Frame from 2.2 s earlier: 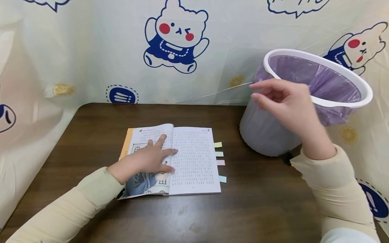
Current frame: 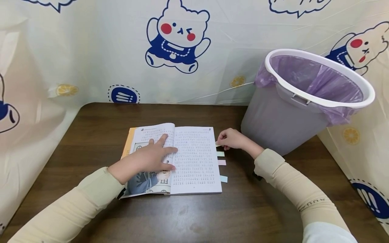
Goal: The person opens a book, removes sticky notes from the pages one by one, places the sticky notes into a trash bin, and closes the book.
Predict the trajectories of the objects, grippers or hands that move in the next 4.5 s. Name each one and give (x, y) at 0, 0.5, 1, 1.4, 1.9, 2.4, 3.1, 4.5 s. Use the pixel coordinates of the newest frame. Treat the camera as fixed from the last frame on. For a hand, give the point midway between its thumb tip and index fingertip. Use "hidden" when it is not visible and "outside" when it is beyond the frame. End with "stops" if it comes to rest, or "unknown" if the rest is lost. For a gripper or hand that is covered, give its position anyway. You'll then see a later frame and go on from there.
left hand: (171, 159) (166, 156) (166, 154) (161, 147) (164, 144) (174, 145) (185, 141) (172, 137)
right hand: (212, 144) (211, 142) (209, 138) (206, 133) (196, 129) (185, 126) (177, 123) (198, 135)

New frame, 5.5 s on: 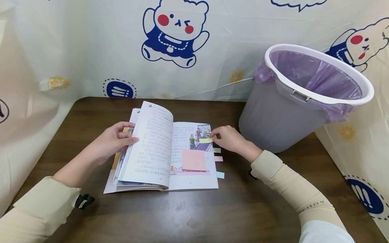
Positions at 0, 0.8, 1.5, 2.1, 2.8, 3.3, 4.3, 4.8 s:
left hand: (131, 133) (128, 144) (139, 151) (143, 151) (162, 167) (167, 171) stops
right hand: (205, 139) (202, 144) (192, 156) (185, 165) (185, 166) (186, 166) (190, 165) (195, 162)

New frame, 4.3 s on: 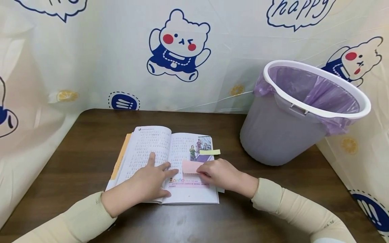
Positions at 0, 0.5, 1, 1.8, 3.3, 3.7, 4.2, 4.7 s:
pink square sticky note: (193, 167) (196, 165) (200, 164) (203, 159) (209, 140) (215, 129) (227, 111) (264, 83)
right hand: (192, 176) (196, 172) (201, 171) (206, 165) (212, 150) (220, 139) (232, 123) (264, 96)

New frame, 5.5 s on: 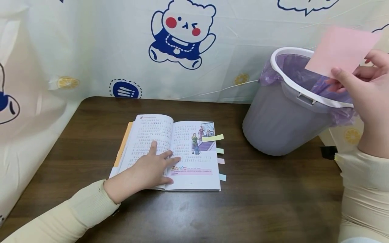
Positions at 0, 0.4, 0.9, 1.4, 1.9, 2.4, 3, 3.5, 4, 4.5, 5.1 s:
pink square sticky note: (342, 53) (337, 65) hidden hidden hidden hidden hidden hidden hidden hidden hidden
right hand: (333, 60) (331, 70) (316, 81) (322, 78) (324, 69) (300, 71) (223, 117) (208, 126) (209, 136) (210, 137) (212, 138)

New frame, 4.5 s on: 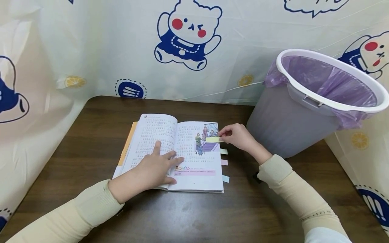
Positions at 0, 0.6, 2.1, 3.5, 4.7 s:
yellow sticky tab: (216, 140) (217, 139) (224, 136) (258, 109) (336, 72)
right hand: (213, 138) (215, 139) (226, 136) (265, 109) (343, 71)

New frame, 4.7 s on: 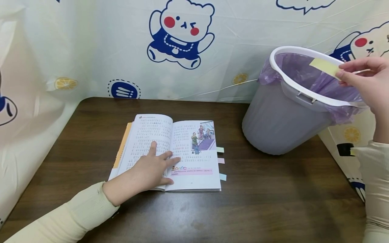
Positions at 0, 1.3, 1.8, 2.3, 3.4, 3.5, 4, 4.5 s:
green sticky tab: (220, 150) (220, 150) (220, 150) (220, 150) (220, 150) (220, 150) (219, 147) (219, 137)
right hand: (334, 67) (326, 67) (320, 65) (290, 88) (218, 138) (217, 141) (212, 146) (210, 144)

